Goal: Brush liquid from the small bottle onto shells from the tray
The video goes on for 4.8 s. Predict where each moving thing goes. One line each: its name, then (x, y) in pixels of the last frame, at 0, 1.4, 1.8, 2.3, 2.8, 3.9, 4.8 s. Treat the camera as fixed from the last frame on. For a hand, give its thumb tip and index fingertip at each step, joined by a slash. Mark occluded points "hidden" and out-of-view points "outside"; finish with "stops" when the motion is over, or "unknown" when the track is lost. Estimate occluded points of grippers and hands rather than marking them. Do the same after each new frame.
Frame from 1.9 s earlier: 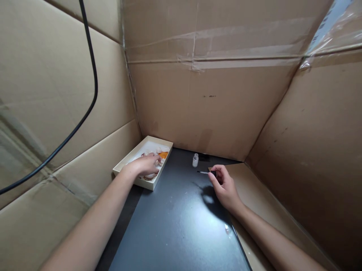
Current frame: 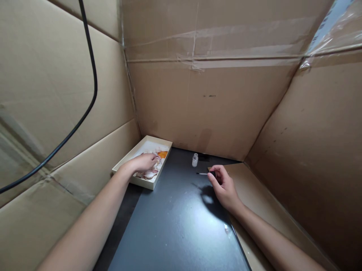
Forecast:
small clear bottle: (195, 160) (195, 160) (195, 160) (195, 160) (195, 160) (202, 171) (202, 168)
black bottle cap with brush: (210, 174) (210, 175) (210, 174) (215, 170) (215, 171) (216, 169) (214, 168)
small white shell: hidden hidden hidden (186, 157) (186, 155) (196, 171) (195, 171)
right hand: (209, 174)/(211, 173) (209, 174)/(210, 173) (209, 174)/(211, 173) (215, 170)/(216, 169) stops

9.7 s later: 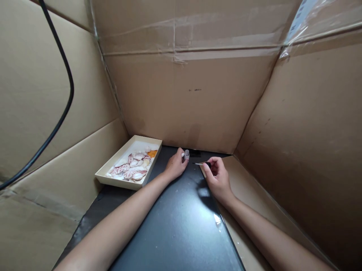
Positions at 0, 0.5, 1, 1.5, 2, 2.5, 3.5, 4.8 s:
black bottle cap with brush: (206, 164) (206, 164) (201, 168) stops
small white shell: (183, 155) (185, 169) (188, 169) stops
left hand: (187, 159)/(185, 157) (185, 168)/(184, 171) (193, 171)/(188, 172) (194, 173)/(188, 171) (194, 173)/(189, 172) stops

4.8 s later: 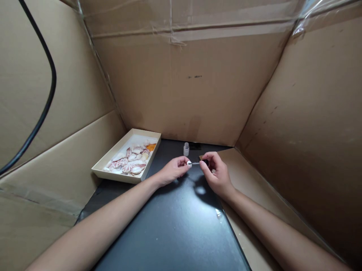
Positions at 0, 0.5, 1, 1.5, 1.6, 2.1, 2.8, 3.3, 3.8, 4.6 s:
left hand: (195, 165)/(190, 167) (194, 166)/(190, 166) (194, 166)/(190, 167) (194, 165)/(191, 168) (193, 165)/(191, 167) (190, 166)/(189, 167) (190, 163)/(188, 164) stops

